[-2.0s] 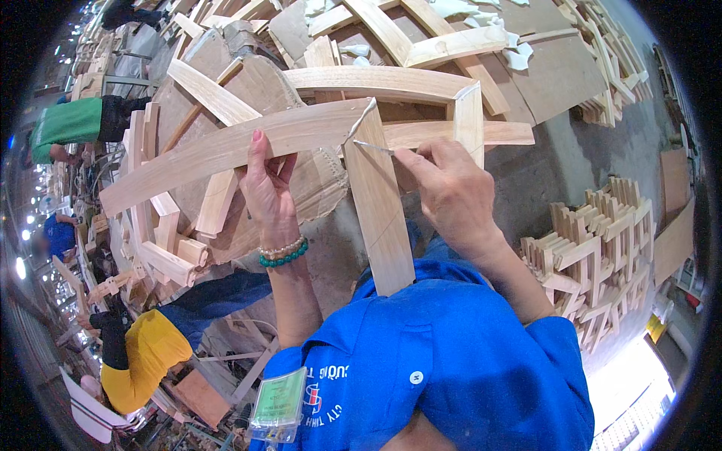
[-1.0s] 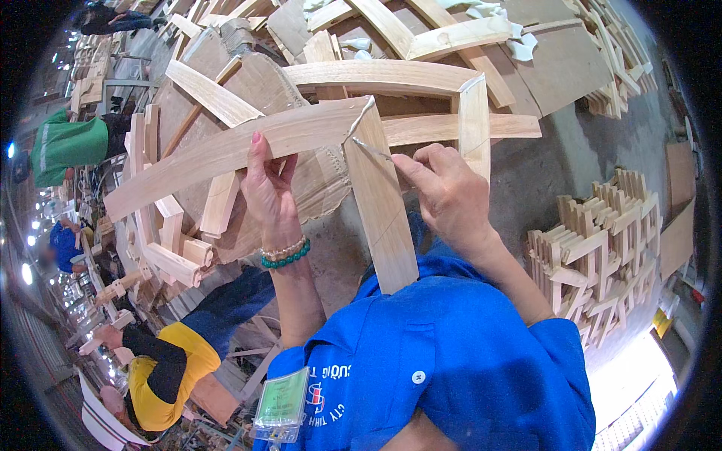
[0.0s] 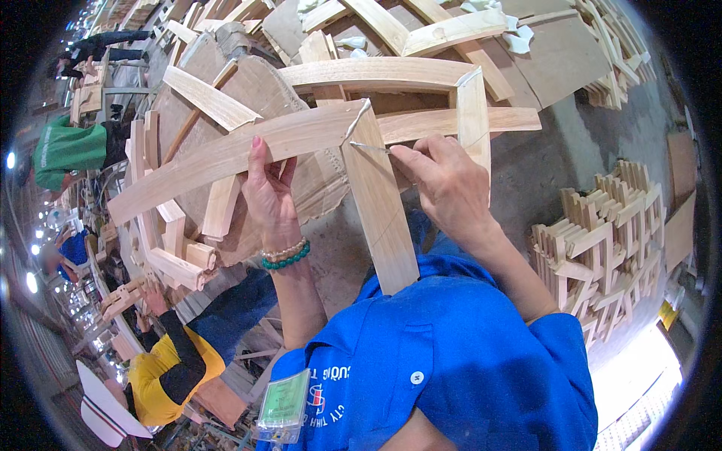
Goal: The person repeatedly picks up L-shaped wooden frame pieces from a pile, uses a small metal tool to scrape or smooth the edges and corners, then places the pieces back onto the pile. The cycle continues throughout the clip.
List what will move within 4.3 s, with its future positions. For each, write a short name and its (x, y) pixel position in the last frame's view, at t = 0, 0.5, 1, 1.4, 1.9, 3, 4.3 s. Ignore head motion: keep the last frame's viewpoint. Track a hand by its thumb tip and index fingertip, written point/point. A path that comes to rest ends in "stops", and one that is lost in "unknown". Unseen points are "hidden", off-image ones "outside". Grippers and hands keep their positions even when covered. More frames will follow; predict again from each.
small metal scraping tool: (375, 148) (421, 99) (567, 87) (604, 126) (623, 116) (544, 108) (523, 111)
L-shaped wooden frame piece: (289, 135) (286, 136) (320, 34) hidden (571, 84) (428, 128) (365, 157)
left hand: (255, 142)/(256, 135) (253, 141)/(256, 135) (206, 24)/(216, 18) unknown
right hand: (421, 172)/(402, 152) (458, 140)/(444, 115) (580, 124)/(580, 105) (618, 130)/(609, 120) (628, 117)/(627, 106) (541, 113)/(538, 95) (518, 116)/(524, 117)

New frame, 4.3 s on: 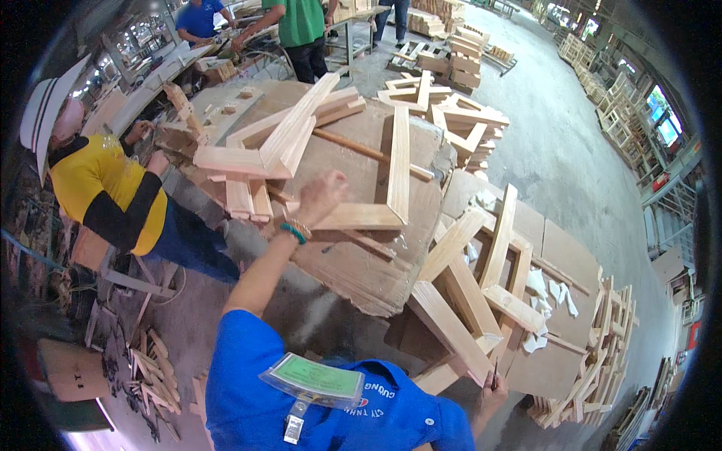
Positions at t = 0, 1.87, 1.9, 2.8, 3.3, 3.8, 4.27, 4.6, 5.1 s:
small metal scraping tool: (494, 372) (436, 405) (435, 405) (456, 396) (446, 419) (523, 375) (469, 360) (529, 371) (542, 327)
L-shaped wooden frame piece: (289, 130) (356, 346) (356, 345) (374, 350) (376, 355) (427, 307) (405, 300) (386, 354) (304, 329)
left hand: (342, 184)/(335, 176) (332, 334)/(365, 285) (333, 333)/(363, 285) (356, 338)/(383, 288) (360, 344)/(382, 294) (397, 322)/(397, 294) (379, 308)/(383, 292) (281, 346)/(311, 313) (306, 388)/(266, 362)
right hand: (490, 372)/(491, 375) (465, 419)/(459, 415) (464, 420)/(458, 416) (480, 407)/(477, 403) (472, 424)/(467, 420) (524, 395)/(531, 386) (481, 378)/(484, 368) (518, 383)/(523, 369) (531, 345)/(534, 327)

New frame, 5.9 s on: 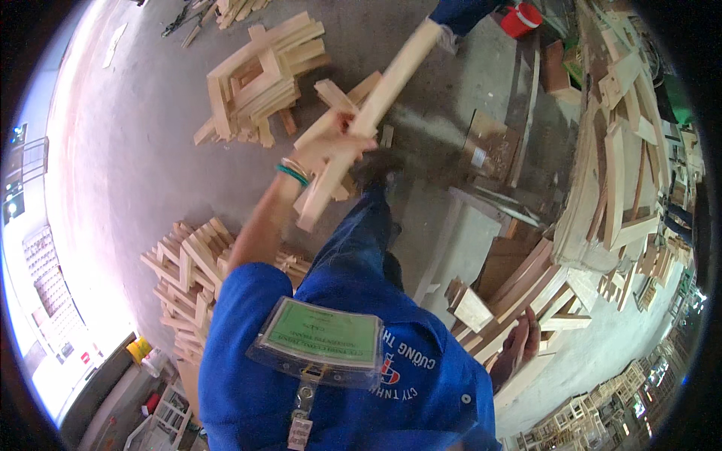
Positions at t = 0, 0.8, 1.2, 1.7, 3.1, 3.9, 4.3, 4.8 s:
small metal scraping tool: hidden (517, 240) (463, 238) (444, 222) (423, 253) (443, 269) (513, 336) (513, 351)
L-shaped wooden frame piece: (367, 122) (324, 28) (384, 31) (396, 44) (382, 98) (515, 196) stops
left hand: (367, 143)/(351, 119) (301, 74)/(303, 80) (335, 98)/(325, 107) (330, 123)/(317, 110) (341, 185)/(334, 191) (375, 193)/(365, 187) (520, 179)/(520, 163) (611, 196)/(616, 185)
right hand: (529, 321)/(529, 310) (503, 256)/(503, 251) (457, 248)/(455, 247) (441, 231)/(440, 227) (420, 264)/(419, 260) (438, 297)/(438, 284) (502, 346)/(505, 331) (500, 357)/(501, 349)

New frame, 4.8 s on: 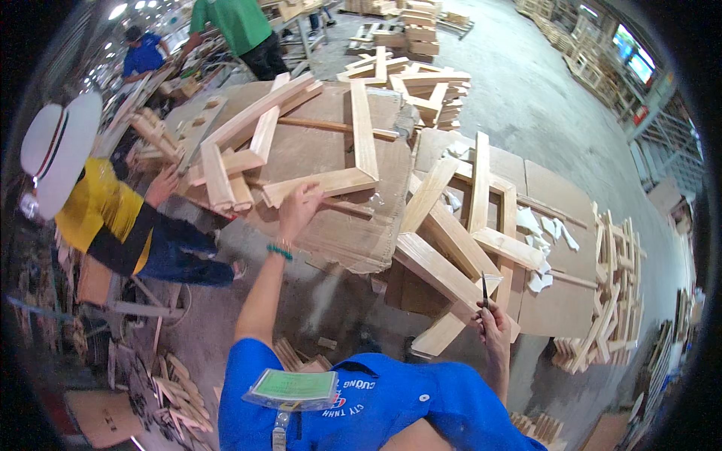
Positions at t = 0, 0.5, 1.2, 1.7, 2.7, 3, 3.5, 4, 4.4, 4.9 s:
small metal scraping tool: (485, 291) (489, 343) (545, 292) (515, 286) (509, 309) (515, 314) (534, 307) (515, 328) (525, 329) (529, 330)
L-shaped wooden frame piece: (364, 144) (366, 146) (444, 196) (450, 259) (471, 273) (477, 276) (477, 281) (482, 284) (487, 285) (492, 283)
left hand: (325, 193)/(317, 182) (373, 138)/(374, 145) (426, 175)/(423, 168) (434, 244)/(429, 238) (460, 265)/(445, 250) (465, 270)/(447, 253) (464, 274)/(450, 257) (465, 277)/(454, 261) (472, 277)/(459, 260) (478, 275)/(466, 259)
right hand: (486, 311)/(481, 306) (484, 361)/(482, 354) (540, 321)/(547, 302) (521, 314)/(524, 299) (517, 338)/(520, 322) (524, 343)/(527, 326) (536, 333)/(540, 320) (516, 359)/(527, 340) (531, 358)/(533, 344) (534, 359)/(536, 345)

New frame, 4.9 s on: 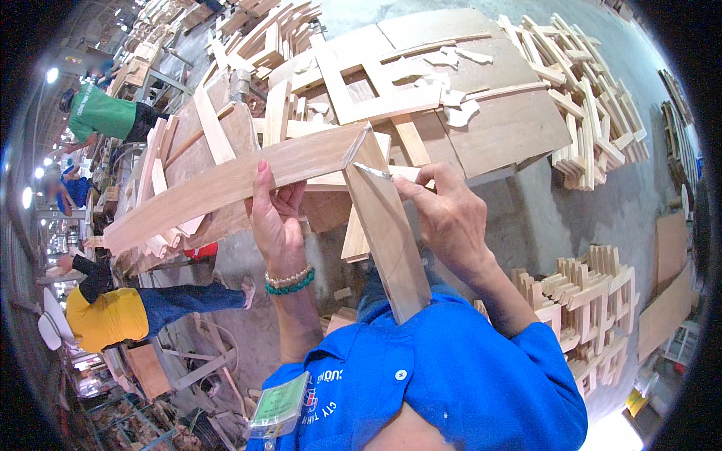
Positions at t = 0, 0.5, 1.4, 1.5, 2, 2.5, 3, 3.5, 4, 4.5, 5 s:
small metal scraping tool: (377, 173) (374, 171) (390, 169) (394, 167) (395, 170) (483, 141) (378, 198) (349, 266) (456, 228) (638, 303) (629, 343)
L-shaped wooden frame piece: (288, 161) (286, 163) (297, 159) (298, 159) (298, 162) (271, 116) (258, 191) (263, 186) (356, 154) (612, 208) (630, 256)
left hand: (258, 168)/(261, 161) (258, 170)/(263, 163) (265, 165)/(271, 157) (266, 165)/(274, 155) (266, 167)/(275, 158) (168, 136)/(204, 109) (189, 145)/(191, 165) (189, 152)/(193, 170) (339, 71)/(331, 101) (621, 205)/(603, 214) (643, 242)/(624, 248)
right hand: (427, 200)/(403, 183) (422, 199)/(399, 177) (429, 194)/(414, 177) (436, 185)/(417, 173) (436, 204)/(418, 181) (499, 177)/(490, 155) (435, 220)/(413, 199) (416, 277)/(379, 271) (504, 268)/(489, 245) (628, 295)/(627, 289) (627, 326)/(623, 320)

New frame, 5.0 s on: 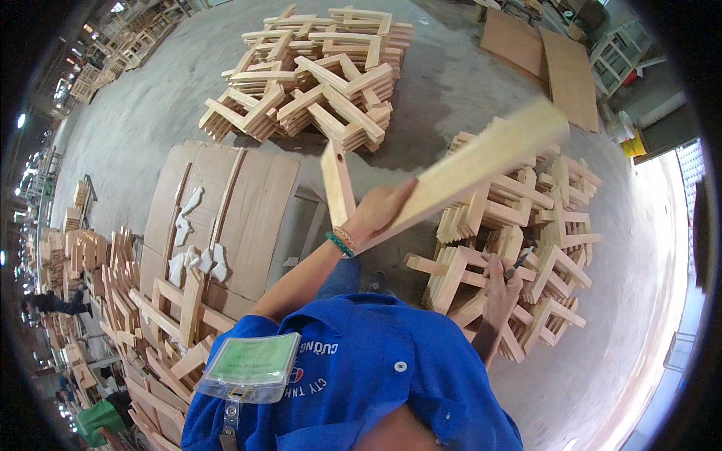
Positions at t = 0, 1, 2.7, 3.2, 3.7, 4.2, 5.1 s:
small metal scraping tool: (520, 260) hidden (378, 134) (387, 142) (369, 142) (326, 206) (240, 357)
L-shaped wooden frame piece: (417, 201) (316, 98) (321, 109) (321, 109) (321, 109) (321, 109) hidden
left hand: (408, 177)/(404, 202) (262, 133)/(270, 135) (315, 174)/(317, 179) (335, 265)/(340, 269) (351, 314)/(355, 311) (371, 306)/(372, 299) (398, 356)/(402, 355)
right hand: (494, 256)/(487, 251) (367, 121)/(354, 106) (383, 135)/(389, 134) (401, 143)/(403, 143) (373, 144)/(374, 144) (330, 114)/(335, 110) (245, 355)/(232, 342)

